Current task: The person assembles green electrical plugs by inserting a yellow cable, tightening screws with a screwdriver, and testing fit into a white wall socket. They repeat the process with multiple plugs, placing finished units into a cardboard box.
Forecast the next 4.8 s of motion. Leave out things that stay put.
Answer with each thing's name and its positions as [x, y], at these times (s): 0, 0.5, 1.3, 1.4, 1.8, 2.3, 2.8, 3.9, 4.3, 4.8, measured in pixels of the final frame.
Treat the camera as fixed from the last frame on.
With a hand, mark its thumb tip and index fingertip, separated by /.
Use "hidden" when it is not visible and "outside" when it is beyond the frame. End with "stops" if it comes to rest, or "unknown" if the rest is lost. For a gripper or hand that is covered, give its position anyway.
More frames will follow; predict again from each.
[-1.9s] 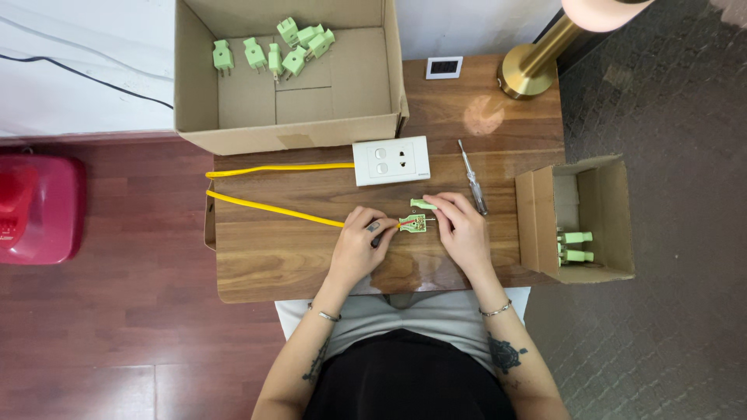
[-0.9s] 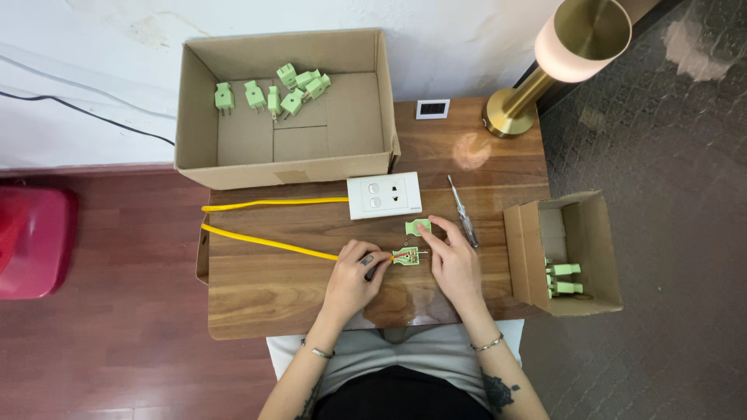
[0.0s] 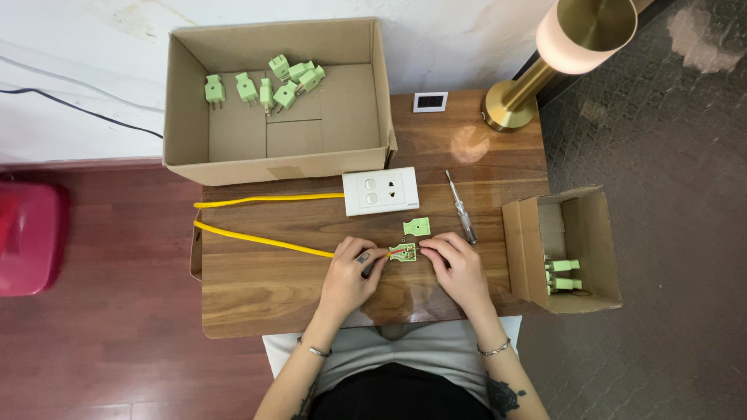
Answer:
left hand: [383, 259]/[386, 255] [384, 260]/[386, 256] [383, 260]/[385, 257] [384, 260]/[386, 257] [383, 261]/[385, 258] [384, 261]/[386, 258] [384, 261]/[386, 258] [372, 267]/[385, 259] [368, 264]/[382, 259] [369, 245]/[379, 244]
right hand: [423, 250]/[418, 246] [421, 251]/[418, 250] [429, 241]/[427, 241] [429, 240]/[427, 241] [430, 245]/[426, 242] [419, 261]/[419, 259] [426, 252]/[426, 254] [411, 264]/[410, 247] stops

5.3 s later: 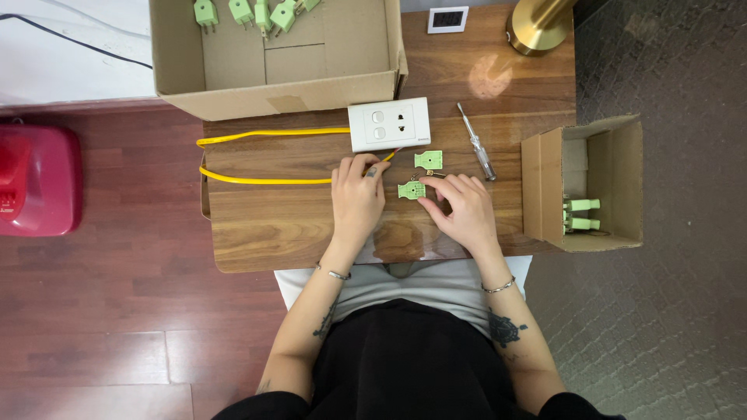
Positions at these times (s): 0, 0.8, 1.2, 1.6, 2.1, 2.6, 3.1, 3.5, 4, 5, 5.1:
brass plug prong: [433, 173] [433, 173] [433, 173] [433, 173] [433, 173] [433, 173] [433, 173] [433, 173] [433, 173] [423, 187] [423, 186]
brass plug prong: hidden hidden [433, 180] [432, 179] [432, 181] [422, 196] stops
left hand: [377, 174]/[387, 168] [409, 199]/[408, 181] stops
right hand: [420, 200]/[421, 183] [421, 201]/[420, 183] [443, 184]/[439, 181] [441, 185]/[440, 183] [439, 185]/[439, 186] [427, 199]/[427, 197] [427, 199]/[426, 197] [426, 199]/[426, 197] [425, 198]/[422, 197] [431, 187]/[432, 187] [431, 187]/[432, 187]

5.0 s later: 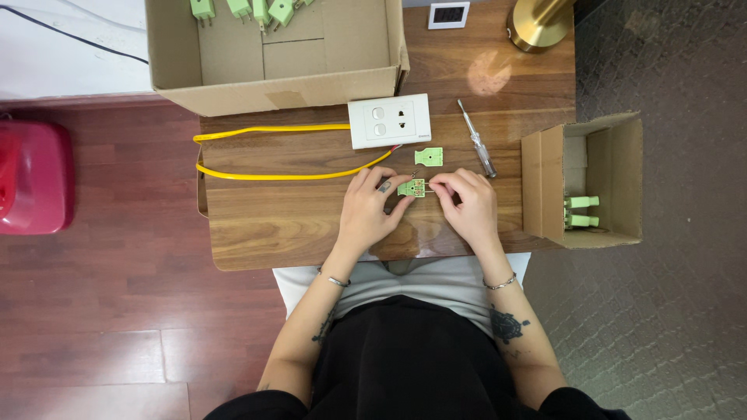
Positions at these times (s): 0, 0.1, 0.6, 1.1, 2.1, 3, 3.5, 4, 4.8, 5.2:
green plug cover half: [428, 156] [428, 156] [428, 156] [429, 157] [438, 162] [426, 182] [415, 189] stops
right hand: [432, 184]/[432, 184] [432, 184]/[432, 184] [425, 188]/[424, 186] [444, 172]/[438, 163] [449, 165]/[443, 148] [427, 192]/[430, 170] [418, 199]/[417, 179] [418, 199]/[416, 179] [423, 196]/[422, 188] [420, 198]/[423, 195]

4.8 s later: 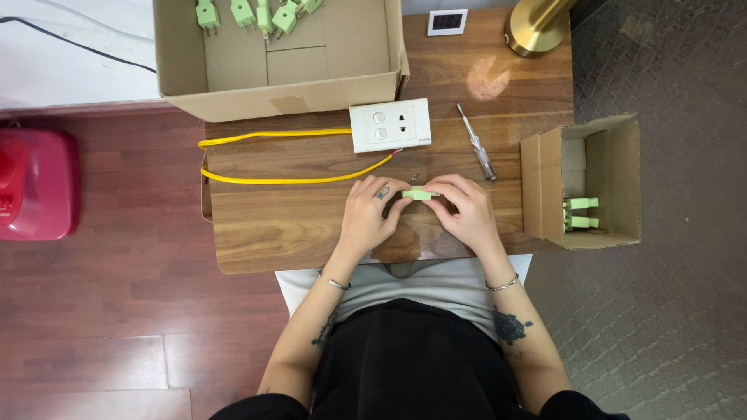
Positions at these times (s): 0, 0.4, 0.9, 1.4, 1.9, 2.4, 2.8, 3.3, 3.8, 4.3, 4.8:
green plug cover half: [417, 191] [416, 191] [415, 191] [414, 190] [415, 190] [415, 190] [420, 189] [419, 189] [421, 192] [414, 179] [405, 169]
green plug base half: [417, 196] [416, 193] [415, 192] [414, 191] [415, 191] [415, 191] [420, 190] [419, 191] [421, 193] [415, 181] [405, 171]
left hand: [410, 199]/[409, 192] [406, 202]/[408, 191] [403, 194]/[405, 182] [390, 185]/[396, 180] [395, 183]/[395, 179] [394, 186]/[392, 182] [412, 197]/[412, 195] [411, 200]/[413, 192] [405, 203]/[417, 195] [411, 193]/[410, 177] [406, 181]/[406, 172]
right hand: [424, 198]/[422, 190] [421, 201]/[424, 197] [422, 200]/[423, 197] [422, 198]/[423, 194] [421, 201]/[423, 182] [422, 200]/[422, 181] [422, 199]/[422, 181] [421, 199]/[421, 180] [421, 202]/[424, 183] [444, 176]/[433, 169] [418, 176]/[417, 176]

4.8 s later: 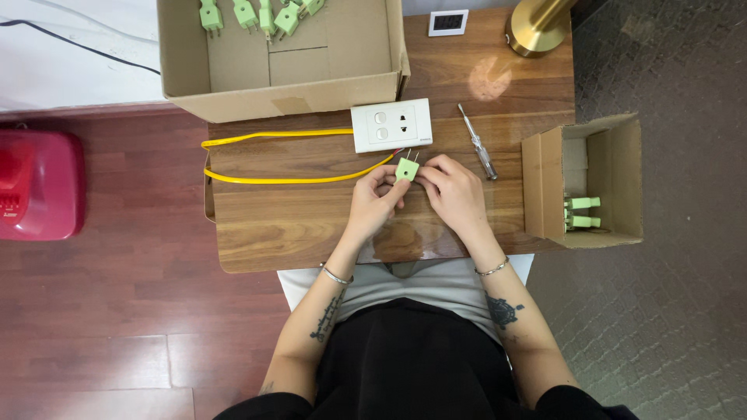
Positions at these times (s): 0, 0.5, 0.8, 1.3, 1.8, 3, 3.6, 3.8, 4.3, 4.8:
clear tester screwdriver: [477, 142] [477, 142] [477, 142] [477, 142] [477, 142] [482, 168] [446, 201] [446, 201] [442, 198] [441, 195]
right hand: [419, 176]/[418, 176] [425, 170]/[422, 173] [413, 175]/[412, 175] [414, 176]/[413, 176] [416, 175]/[414, 178] [485, 177]/[493, 175] [456, 209]/[455, 205] [454, 208]/[453, 204] [452, 203]/[452, 196] [450, 203]/[450, 196]

